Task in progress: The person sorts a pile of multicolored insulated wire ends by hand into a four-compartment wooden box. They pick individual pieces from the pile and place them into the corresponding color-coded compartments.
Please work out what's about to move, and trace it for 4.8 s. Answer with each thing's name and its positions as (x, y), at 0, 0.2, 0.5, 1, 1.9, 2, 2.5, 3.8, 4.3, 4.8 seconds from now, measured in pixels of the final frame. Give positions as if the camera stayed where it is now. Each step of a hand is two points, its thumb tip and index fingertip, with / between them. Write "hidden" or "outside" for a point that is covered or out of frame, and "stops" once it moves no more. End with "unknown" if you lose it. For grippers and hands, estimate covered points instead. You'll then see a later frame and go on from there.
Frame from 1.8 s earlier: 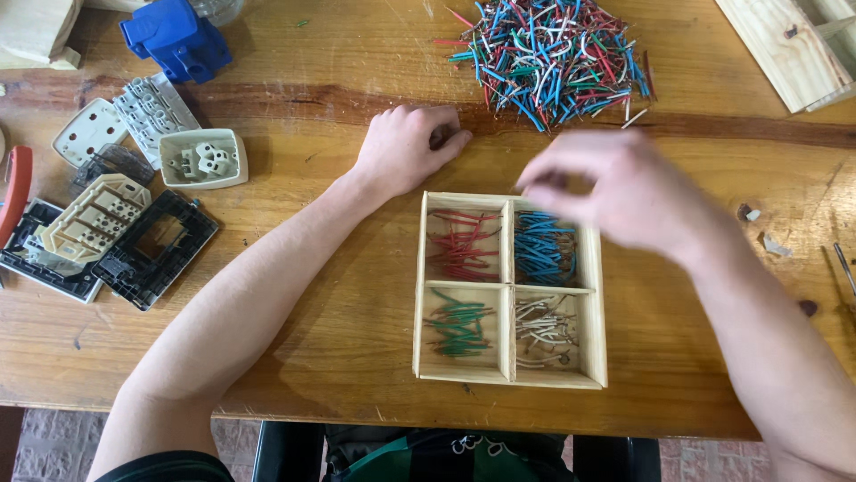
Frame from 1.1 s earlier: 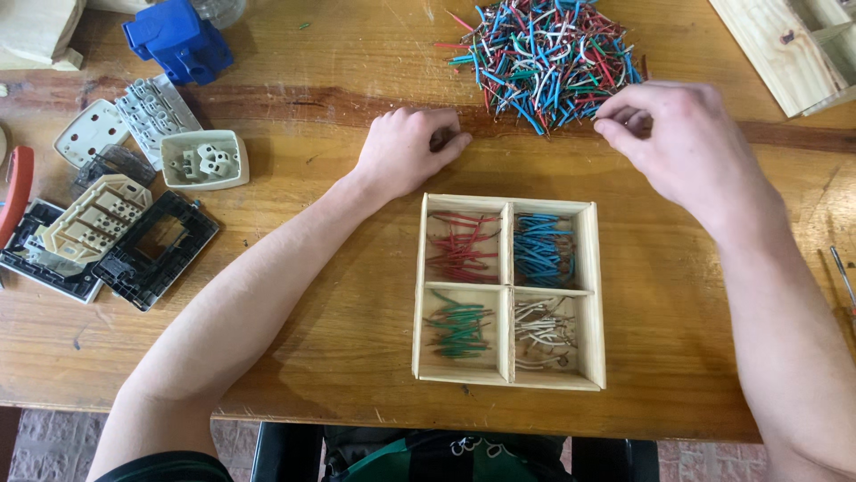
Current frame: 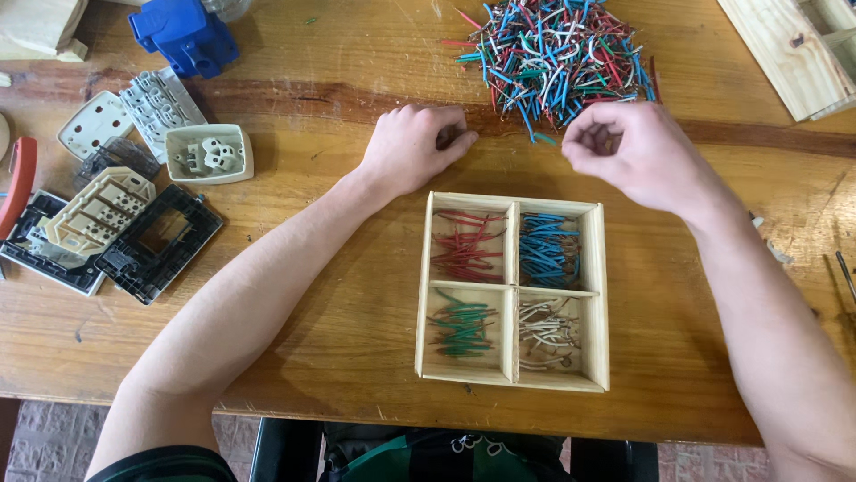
green wire piece: (544, 138) (498, 239) hidden hidden hidden hidden hidden hidden hidden hidden
long blue wire piece: (526, 123) (526, 123) (526, 123) (526, 123) (526, 123) (526, 123) (526, 123) (546, 136) hidden hidden
right hand: (565, 156)/(565, 154) (529, 244)/(525, 242) (500, 327)/(501, 323) (567, 150)/(569, 145) (558, 136)/(565, 138) (559, 138)/(566, 140) (558, 190)/(559, 187) (566, 149)/(572, 148) (585, 212)/(580, 210) (588, 131)/(597, 114)

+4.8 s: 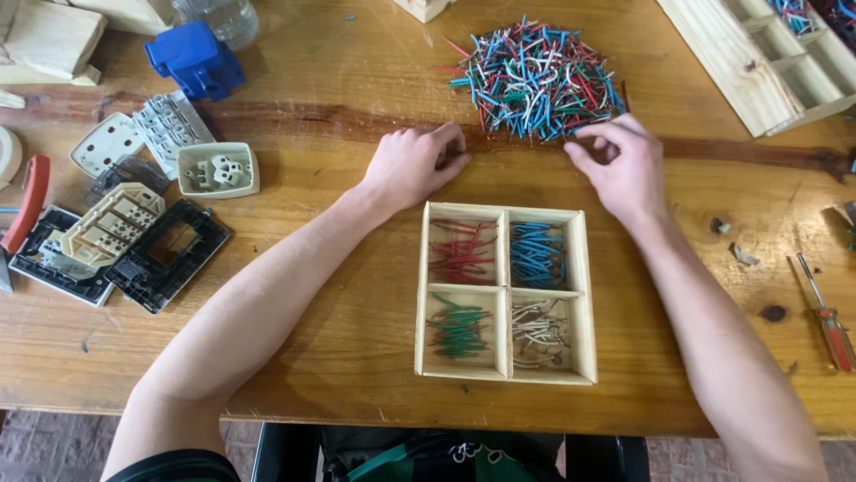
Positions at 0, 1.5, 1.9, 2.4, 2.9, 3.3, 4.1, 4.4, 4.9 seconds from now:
left hand: (467, 161)/(458, 149) (464, 157)/(452, 149) (487, 112)/(493, 98) (489, 99)/(491, 96) (568, 215)/(570, 206) (515, 132)/(511, 125) (490, 141)/(474, 137) (471, 127)/(475, 126) (539, 233)/(531, 231)
right hand: (569, 148)/(576, 132) (598, 198)/(595, 192) (582, 178)/(583, 182) (586, 174)/(587, 179) (588, 176)/(590, 181) stops

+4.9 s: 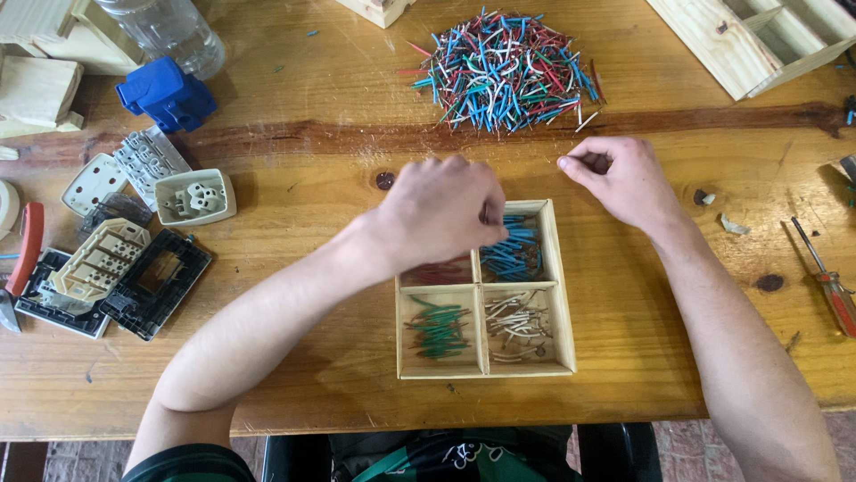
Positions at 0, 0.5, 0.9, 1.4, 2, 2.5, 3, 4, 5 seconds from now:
left hand: (503, 227)/(497, 226) (449, 117)/(443, 116) (448, 129)/(443, 124) (412, 136)/(430, 129) (399, 149)/(438, 134) (426, 299)/(455, 288) (422, 258)/(444, 244) (459, 189)/(461, 191) (441, 100)/(435, 104)

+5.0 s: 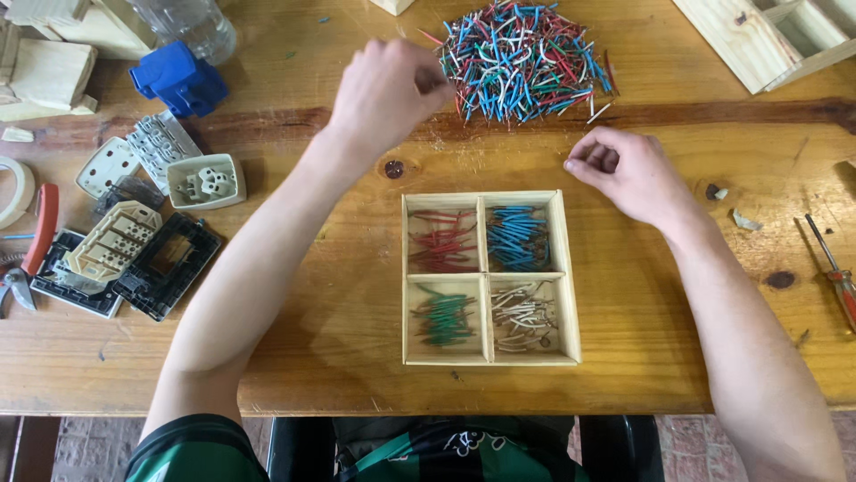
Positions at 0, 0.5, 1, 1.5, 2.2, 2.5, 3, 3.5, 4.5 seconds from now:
left hand: (453, 88)/(447, 92) (454, 114)/(450, 112) (444, 127)/(433, 122) (417, 148)/(436, 111) (446, 202)/(461, 186) (438, 104)/(442, 80) (434, 103)/(439, 98) (508, 173)/(513, 174) (461, 124)/(450, 123)

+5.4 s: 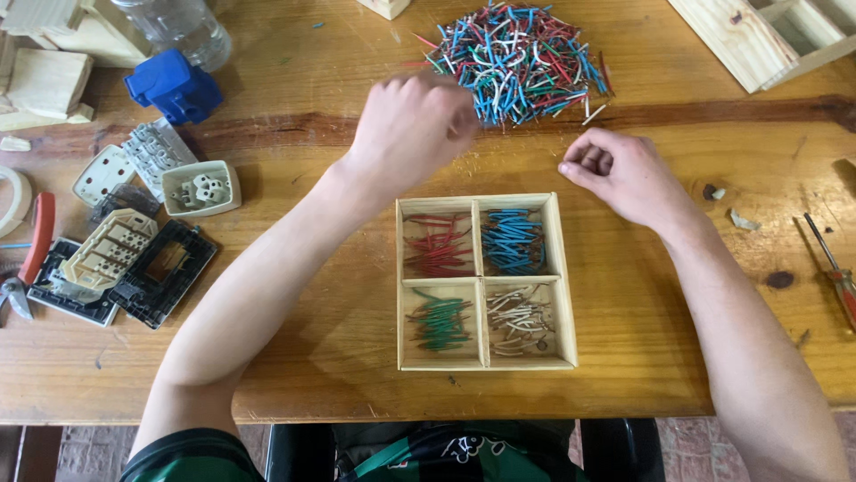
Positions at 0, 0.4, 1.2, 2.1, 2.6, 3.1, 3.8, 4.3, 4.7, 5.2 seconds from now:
blue wire piece: hidden hidden hidden (479, 133) (487, 137) (487, 155) hidden hidden hidden hidden
blue wire piece: hidden hidden hidden hidden hidden hidden hidden hidden (522, 105) (500, 214)
left hand: (462, 118)/(458, 122) (505, 181)/(487, 183) (408, 149)/(395, 152) (408, 145)/(389, 158) stops
right hand: (563, 171)/(568, 169) (562, 174)/(562, 161) (508, 117)/(507, 114) (498, 217)/(493, 205) (499, 145)/(494, 138) (501, 155)/(506, 153) (532, 169)/(534, 172) (529, 123)/(526, 117) (528, 119)/(529, 114) (504, 219)/(507, 212)

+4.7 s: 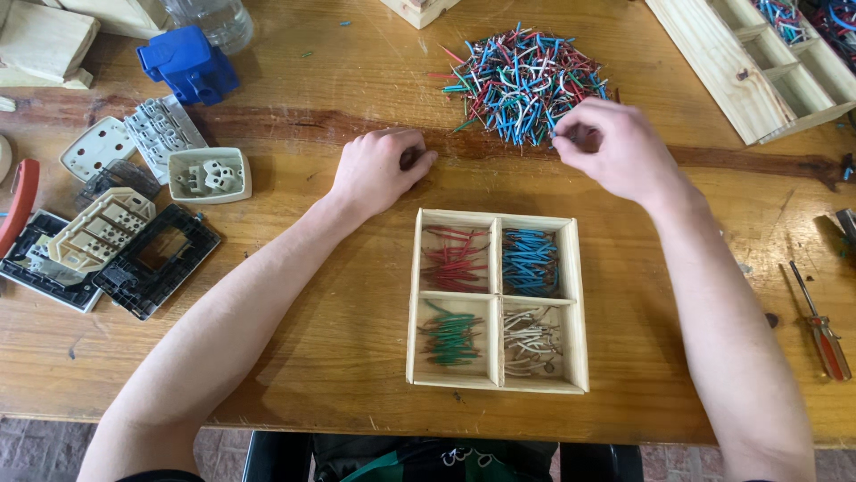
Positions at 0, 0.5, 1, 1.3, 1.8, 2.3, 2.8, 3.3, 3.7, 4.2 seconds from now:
blue wire piece: (551, 130) (528, 235) hidden hidden hidden hidden hidden hidden hidden hidden
blue wire piece: hidden hidden hidden hidden (570, 161) (558, 202) (535, 250) hidden hidden hidden
short green wire piece: hidden hidden hidden hidden (539, 158) (532, 182) (525, 209) (525, 209) (526, 203) (528, 193)
short red wire piece: hidden hidden hidden hidden hidden (546, 209) (534, 205) (538, 199) (541, 194) (544, 189)
right hand: (555, 144)/(556, 139) (534, 240)/(534, 233) (571, 186)/(563, 177) (562, 150)/(563, 146) (582, 169)/(587, 172) (580, 206)/(586, 209) (549, 248)/(555, 252) (539, 214)/(532, 210) (537, 212)/(534, 208) (558, 203)/(557, 195)

